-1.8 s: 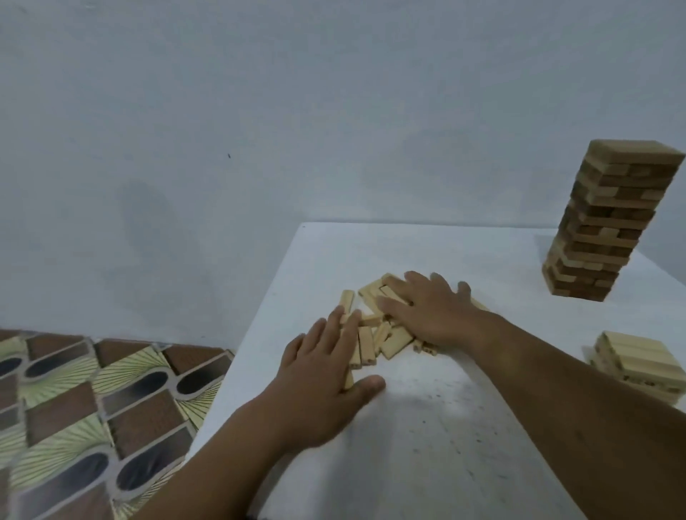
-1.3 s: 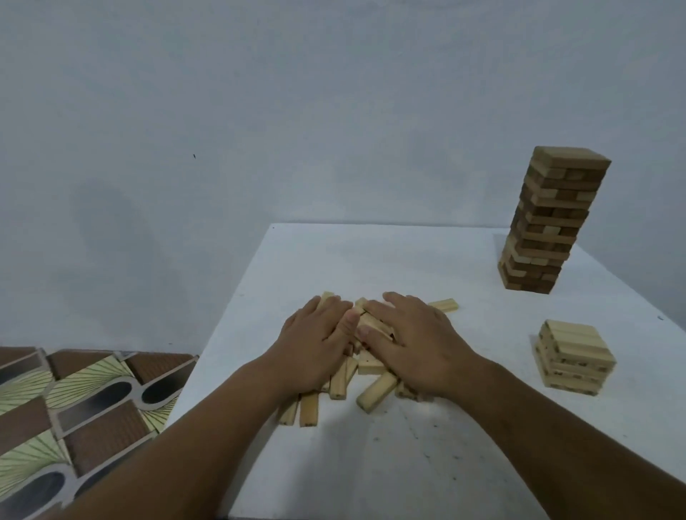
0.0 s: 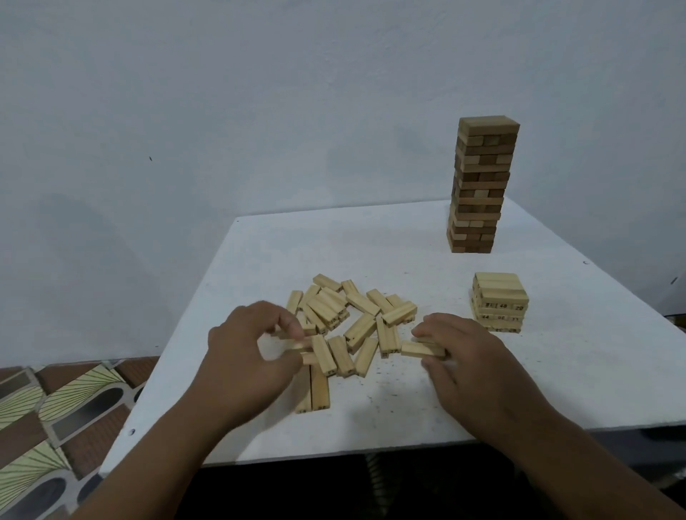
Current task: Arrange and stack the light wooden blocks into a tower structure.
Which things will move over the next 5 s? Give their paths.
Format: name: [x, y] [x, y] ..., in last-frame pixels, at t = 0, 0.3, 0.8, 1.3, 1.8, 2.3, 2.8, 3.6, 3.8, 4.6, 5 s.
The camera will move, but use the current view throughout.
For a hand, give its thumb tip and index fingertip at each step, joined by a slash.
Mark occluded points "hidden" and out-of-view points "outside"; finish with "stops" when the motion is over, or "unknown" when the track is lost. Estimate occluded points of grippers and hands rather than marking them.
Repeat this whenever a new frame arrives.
light wooden block: [319, 388] [317, 387] [303, 374] [332, 336] [395, 330] [405, 322] [422, 364] [437, 359] [440, 358] [442, 360] [456, 342]
light wooden block: [420, 350] [420, 350] [420, 350] [420, 350] [420, 350] [420, 350] [441, 354] [453, 357] [453, 357] [458, 360] [473, 342]
light wooden block: hidden [430, 341] [431, 340] [433, 337] [443, 337] [439, 329] [464, 347] [473, 361] [474, 362] [475, 359] [491, 342]
left hand: [298, 355]/[303, 332] [327, 411]/[317, 379] [317, 393]/[306, 390] [338, 353]/[333, 346] [405, 334]/[402, 326] [389, 308]/[401, 313] [402, 348]/[419, 346] [422, 366]/[434, 357] [439, 374]/[435, 359] [458, 382]/[445, 347] [473, 366]/[457, 322]
right hand: [427, 363]/[411, 335] [426, 370]/[412, 339] [430, 363]/[415, 335] [437, 350]/[422, 335] [454, 346]/[431, 331] [444, 349]/[423, 339] [447, 359]/[450, 353] [469, 377]/[457, 358] [486, 382]/[462, 353] [464, 388]/[455, 338] [476, 371]/[478, 324]

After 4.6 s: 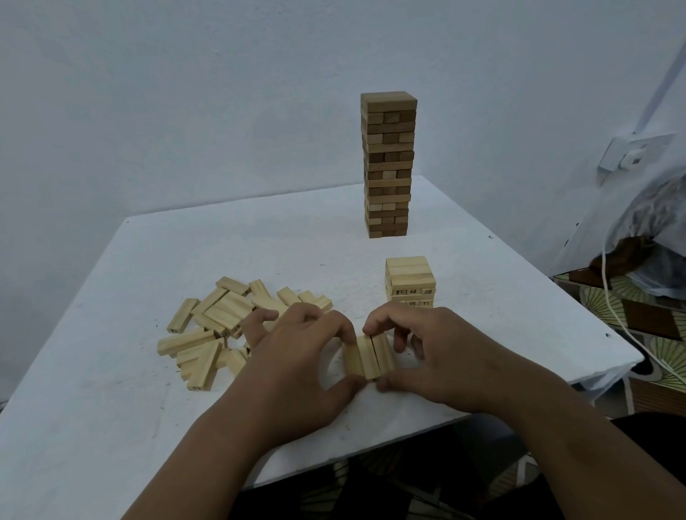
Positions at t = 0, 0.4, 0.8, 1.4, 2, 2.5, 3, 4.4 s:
light wooden block: [353, 359] [362, 340] [388, 278] [398, 259] [396, 264] stops
light wooden block: [368, 357] [378, 338] [405, 277] [413, 258] [412, 263] stops
light wooden block: [384, 354] [395, 336] [421, 276] [428, 258] [426, 262] stops
light wooden block: hidden hidden hidden hidden hidden hidden [292, 316] [348, 358]
light wooden block: hidden hidden hidden hidden hidden hidden [311, 311] [362, 337]
left hand: [367, 383]/[354, 345] [379, 364]/[361, 318] [407, 301]/[390, 252] [418, 272]/[402, 223] [416, 275]/[401, 222] [395, 259]/[381, 205] [272, 320]/[280, 316] [296, 324]/[285, 330]
right hand: [376, 385]/[364, 333] [383, 368]/[383, 317] [407, 310]/[410, 258] [417, 282]/[414, 235] [412, 286]/[410, 237] [419, 274]/[413, 224] [321, 327]/[311, 313] [363, 343]/[364, 344]

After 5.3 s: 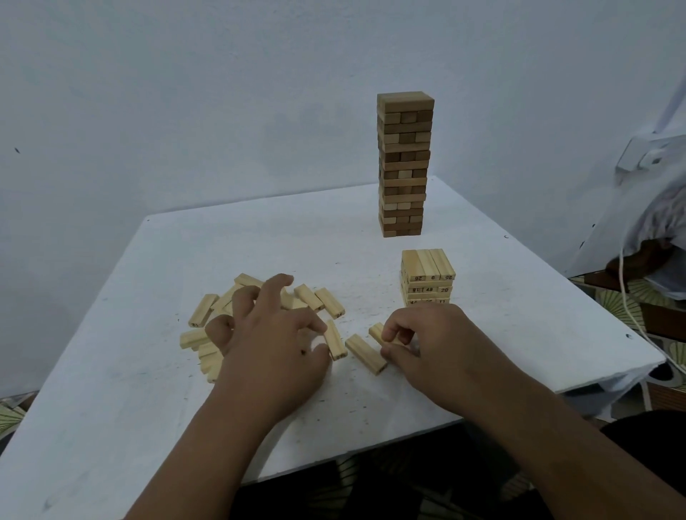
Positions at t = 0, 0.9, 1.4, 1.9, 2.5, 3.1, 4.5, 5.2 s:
light wooden block: [334, 340] [360, 363] [363, 362] [373, 376] [382, 338] [431, 262] stops
light wooden block: [366, 354] [372, 353] [374, 352] [372, 361] [381, 323] [428, 250] [426, 256] [426, 256]
light wooden block: [381, 335] [382, 344] [384, 343] [371, 346] [379, 308] [425, 239] [423, 247] [423, 247]
light wooden block: hidden hidden hidden hidden hidden [305, 327] hidden [315, 338]
light wooden block: hidden hidden hidden hidden hidden [331, 297] [331, 297] [344, 321]
left hand: [325, 343]/[329, 332] [367, 375]/[351, 359] [357, 363]/[351, 356] [357, 389]/[352, 363] [365, 352]/[358, 317] [417, 271]/[411, 230] [308, 308]/[324, 301] [327, 332]/[329, 332]
right hand: [380, 342]/[382, 338] [370, 378]/[373, 344] [359, 388]/[369, 343] [388, 386]/[375, 351] [407, 349]/[403, 316] [435, 267]/[455, 242] [353, 310]/[344, 287] [352, 335]/[345, 332]

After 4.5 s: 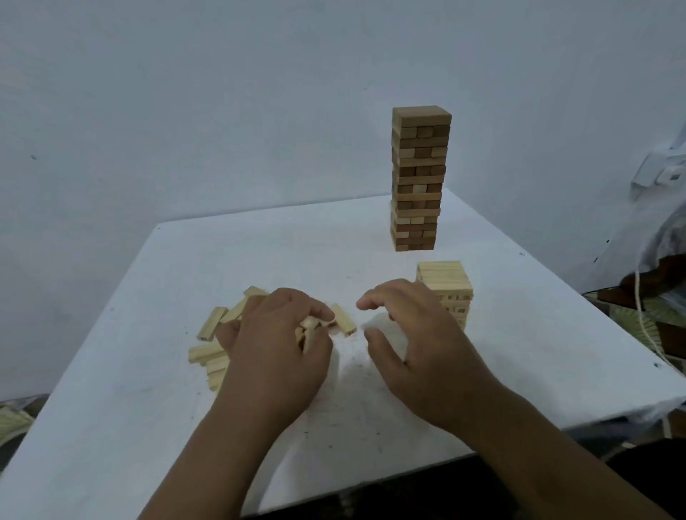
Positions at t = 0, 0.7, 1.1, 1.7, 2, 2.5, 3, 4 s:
light wooden block: hidden hidden [292, 386] [298, 378] [311, 368] [331, 372] [334, 373] [420, 274]
light wooden block: hidden [326, 358] [323, 368] [323, 370] [335, 370] [347, 372] [350, 372] [437, 274]
light wooden block: [343, 319] [356, 340] [355, 353] [360, 365] [360, 366] [360, 367] [364, 371] [457, 274]
left hand: [320, 327]/[336, 321] [339, 352]/[340, 352] [284, 388]/[299, 358] [294, 394]/[310, 363] [323, 383]/[328, 349] [341, 398]/[333, 357] [342, 400]/[333, 372] [440, 300]/[428, 247]
right hand: [367, 331]/[357, 306] [364, 356]/[356, 351] [357, 363]/[348, 356] [323, 382]/[329, 352] [334, 388]/[330, 367] [357, 395]/[356, 372] [354, 401]/[356, 368] [442, 303]/[451, 264]

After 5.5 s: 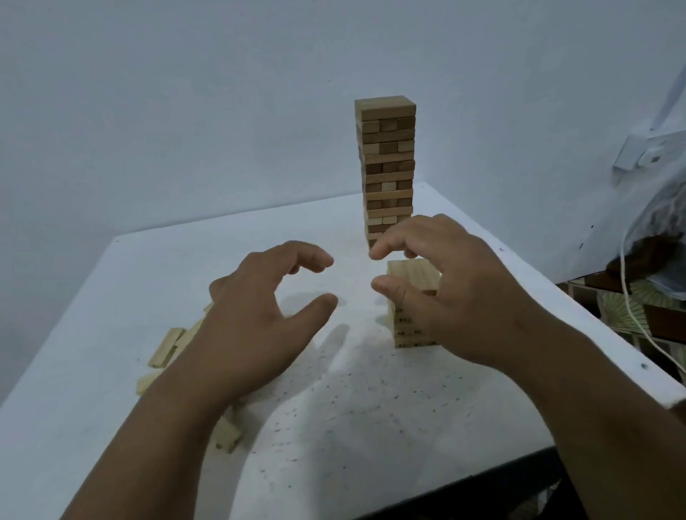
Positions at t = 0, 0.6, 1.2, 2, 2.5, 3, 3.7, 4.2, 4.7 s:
light wooden block: [226, 433] [205, 438] [206, 434] [257, 420] [289, 399] [288, 395] [312, 387] stops
light wooden block: hidden hidden [245, 406] [286, 396] [308, 401] [312, 397] [321, 401] stops
light wooden block: hidden [245, 383] [304, 407] [304, 411] [319, 415] [327, 406] [322, 420] stops
left hand: [341, 287]/[331, 257] [203, 401]/[235, 378] [227, 395]/[252, 389] [273, 418]/[280, 388] [292, 393]/[310, 385] [279, 392]/[285, 390] [297, 392]/[298, 394] [313, 410]/[301, 390] [313, 412]/[302, 390]
right hand: [376, 279]/[373, 258] [278, 383]/[246, 369] [322, 380]/[305, 390] [310, 399]/[295, 383] [321, 403]/[313, 381] [317, 422]/[302, 373] [325, 433]/[325, 389] [324, 434]/[325, 388] [330, 434]/[329, 384]

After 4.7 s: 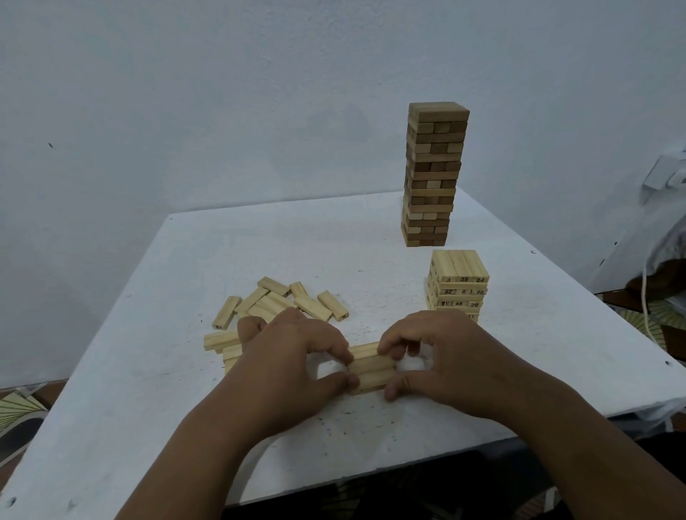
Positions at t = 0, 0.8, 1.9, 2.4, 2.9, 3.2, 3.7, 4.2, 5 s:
light wooden block: [368, 351] [369, 350] [371, 349] [426, 248] [464, 242] [460, 247] stops
light wooden block: [372, 366] [373, 365] [374, 364] [431, 262] [468, 252] stops
light wooden block: [374, 381] [375, 379] [376, 379] [434, 278] [473, 263] stops
left hand: [365, 374]/[352, 356] [365, 370]/[350, 356] [363, 397]/[352, 370] [420, 291]/[398, 252] [459, 266]/[449, 227] [461, 268]/[445, 227] [436, 232]/[456, 225] [449, 234]/[466, 240] [311, 289]/[337, 289]
right hand: [378, 394]/[376, 353] [382, 398]/[381, 351] [395, 386]/[387, 362] [447, 298]/[469, 261] [479, 274]/[496, 238] [480, 276]/[492, 243] [530, 244]/[480, 227] [521, 251]/[473, 233] [376, 283]/[363, 262]

